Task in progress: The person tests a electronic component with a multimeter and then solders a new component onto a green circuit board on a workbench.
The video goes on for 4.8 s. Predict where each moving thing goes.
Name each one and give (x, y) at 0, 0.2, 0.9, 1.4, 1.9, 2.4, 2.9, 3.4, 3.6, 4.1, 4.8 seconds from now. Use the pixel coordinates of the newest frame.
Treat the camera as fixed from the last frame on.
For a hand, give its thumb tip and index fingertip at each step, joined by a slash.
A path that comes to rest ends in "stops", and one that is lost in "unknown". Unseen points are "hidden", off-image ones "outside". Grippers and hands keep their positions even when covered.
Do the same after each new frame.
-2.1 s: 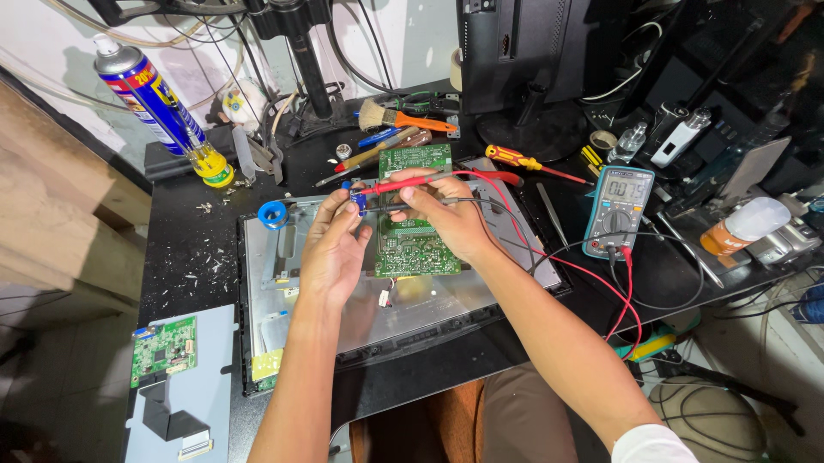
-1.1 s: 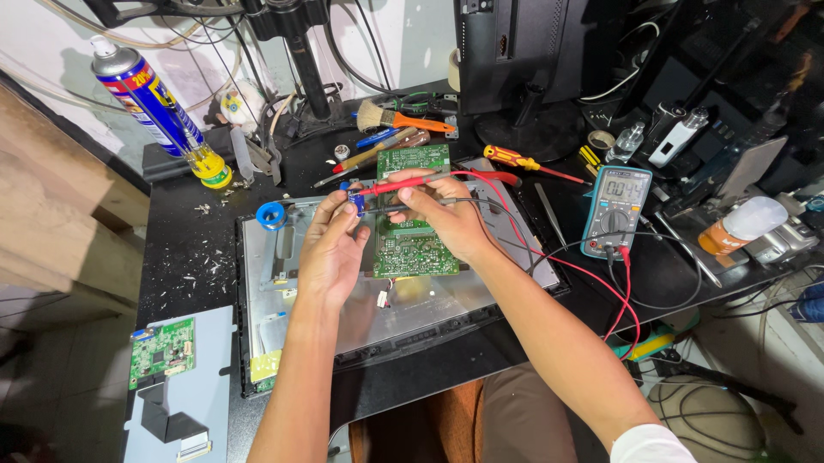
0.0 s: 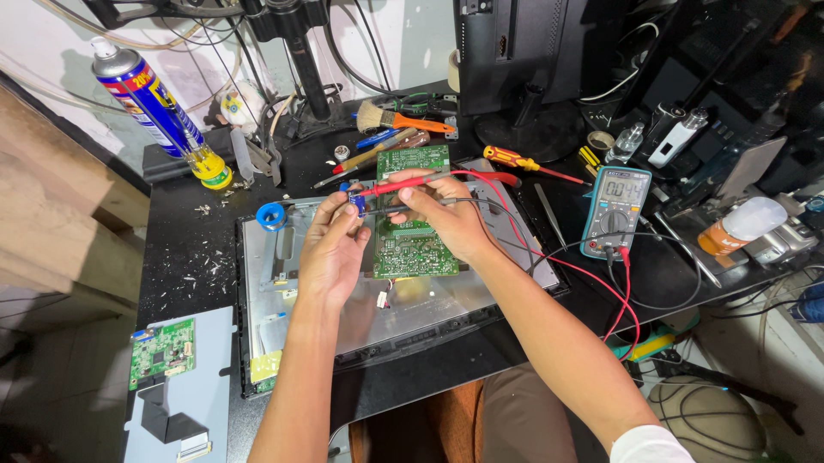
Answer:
left hand: (350, 209)/(341, 196) (350, 210)/(341, 197) (335, 206)/(338, 191) (357, 214)/(346, 186) (365, 215)/(356, 191) stops
right hand: (405, 192)/(392, 179) (405, 192)/(390, 179) (421, 181)/(410, 172) (420, 182)/(410, 173) (417, 184)/(409, 174) (413, 188)/(405, 177) (409, 191)/(401, 180) (410, 189)/(403, 179) (410, 190)/(401, 181) (407, 194)/(400, 183) (407, 194)/(396, 187)

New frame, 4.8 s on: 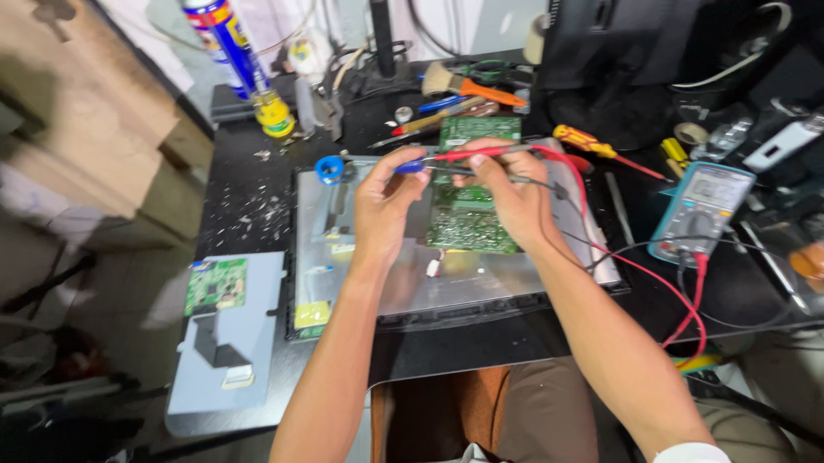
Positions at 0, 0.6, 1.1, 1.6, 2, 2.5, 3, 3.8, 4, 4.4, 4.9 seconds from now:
red and black multimeter probes: (476, 156) (475, 155) (475, 154) (474, 156) (474, 157) (472, 156) (472, 158) (471, 158) (471, 158) (471, 157) (509, 135)
right hand: (478, 158)/(466, 150) (477, 159)/(464, 148) (476, 158)/(463, 149) (475, 159)/(463, 149) (475, 160)/(462, 151) (474, 160)/(462, 151) (473, 160)/(461, 152) (471, 161)/(459, 153) (471, 161)/(459, 152) (471, 161)/(459, 151) (506, 138)/(496, 129)

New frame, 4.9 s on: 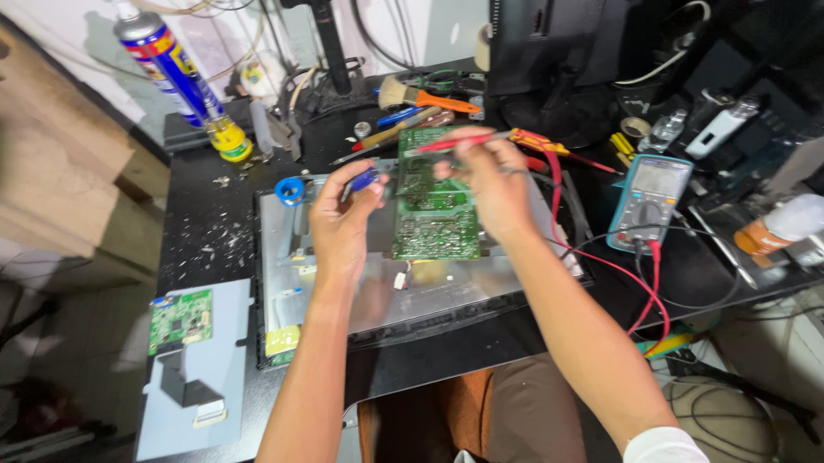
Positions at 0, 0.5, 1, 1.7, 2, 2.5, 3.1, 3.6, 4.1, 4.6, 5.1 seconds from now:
blue cylindrical capacitor: (364, 180) (394, 175) (405, 180) (408, 178) (408, 180) (411, 182) (396, 191) (395, 186) (397, 186) (398, 177) (403, 179)
red and black multimeter probes: (463, 144) (501, 144) (445, 181) (449, 175) (449, 177) (450, 180) (537, 145) (604, 148) (582, 140) (608, 149) (607, 148)
left hand: (378, 186)/(370, 164) (392, 189)/(389, 166) (400, 195)/(400, 179) (399, 194)/(394, 173) (402, 194)/(394, 172) (401, 192)/(395, 173) (385, 186)/(391, 173) (389, 191)/(390, 170) (385, 185)/(393, 175) (396, 190)/(390, 180) (397, 190)/(395, 185)
right hand: (460, 147)/(451, 139) (510, 125)/(501, 121) (414, 193)/(413, 164) (416, 191)/(422, 166) (417, 190)/(421, 171) (419, 192)/(421, 173) (560, 116)/(547, 109) (579, 128)/(601, 125) (608, 123)/(594, 129) (572, 130)/(584, 134) (525, 128)/(523, 123)

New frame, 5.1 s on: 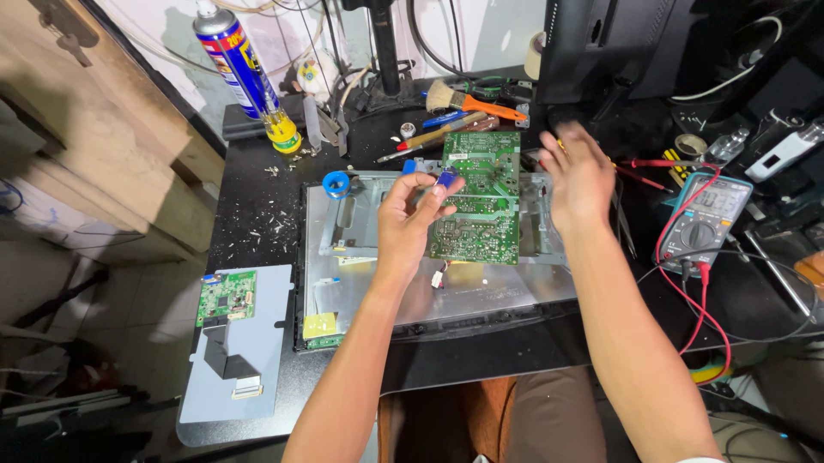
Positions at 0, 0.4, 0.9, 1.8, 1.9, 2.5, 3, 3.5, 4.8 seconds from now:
blue cylindrical capacitor: (447, 179) (459, 190) (531, 139) (572, 112) (556, 102) (441, 32) (445, 60) (437, 72) (434, 77)
large green and orange circuit board: (478, 197) (478, 197) (499, 189) (454, 95) (426, 66) (373, 70) (395, 58) (397, 62) (409, 66)
left hand: (440, 189)/(438, 184) (455, 200)/(448, 194) (526, 214)/(453, 159) (431, 107)/(464, 81) (379, 88)/(446, 58) (325, 103)/(371, 78) (364, 94)/(395, 56) (365, 97)/(387, 56) (390, 98)/(396, 55)
right hand: (572, 136)/(570, 132) (473, 187)/(464, 173) (538, 142)/(537, 131) (565, 123)/(586, 104) (546, 117)/(571, 90) (446, 40)/(433, 17) (446, 73)/(441, 45) (439, 88)/(433, 57) (436, 91)/(433, 56)

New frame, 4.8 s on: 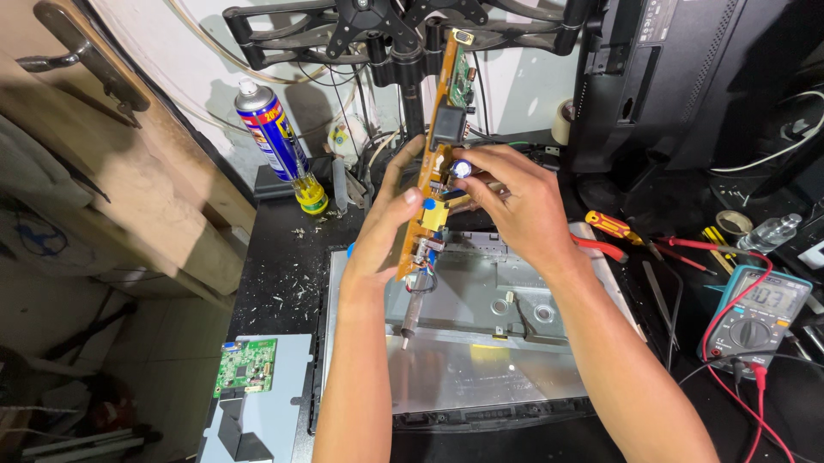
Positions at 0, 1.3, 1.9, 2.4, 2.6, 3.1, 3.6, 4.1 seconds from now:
large green and orange circuit board: (436, 161) (454, 142) (457, 142) (472, 169) (489, 181) (539, 252) (502, 274) (506, 274)
left hand: (415, 193)/(423, 142) (469, 222)/(399, 132) (472, 223)/(406, 131) (394, 169)/(360, 154) (415, 186)/(416, 175) (501, 240)/(511, 239) (466, 254)/(474, 254) (470, 254)/(491, 259)
right hand: (463, 182)/(461, 149) (503, 162)/(466, 158) (489, 157)/(466, 149) (510, 162)/(491, 155) (535, 168)/(518, 161) (572, 223)/(553, 223) (529, 248)/(515, 250) (531, 246)/(521, 250)

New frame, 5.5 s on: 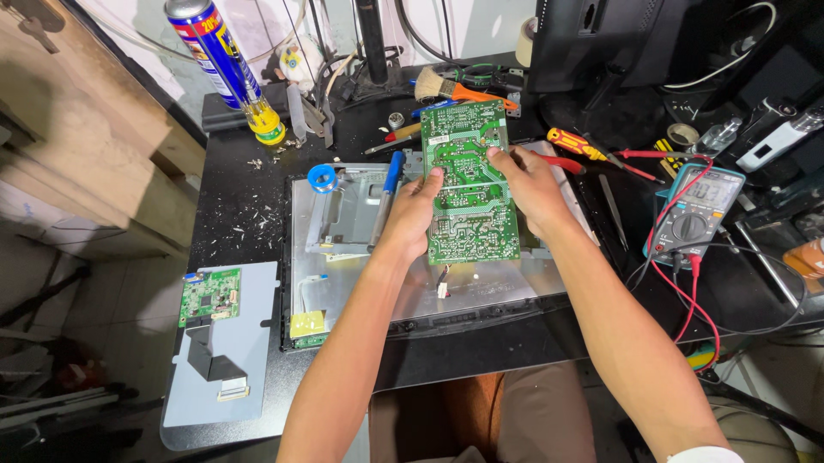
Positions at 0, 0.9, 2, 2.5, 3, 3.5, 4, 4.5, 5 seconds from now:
large green and orange circuit board: (469, 183) (494, 173) outside outside outside (742, 185) (513, 130) (377, 118) (341, 127)
blue-handled soldering iron: hidden hidden outside outside outside outside (768, 97) (571, 136) (498, 131)
left hand: (437, 169)/(458, 174) (456, 156)/(479, 166) outside outside outside (703, 145)/(724, 162) (469, 118)/(498, 124) (349, 125)/(377, 113) (308, 138)/(333, 127)
right hand: (492, 151)/(485, 159) (593, 125)/(585, 103) outside outside outside outside (767, 96)/(785, 86) (582, 129)/(590, 128) (495, 122)/(505, 108)

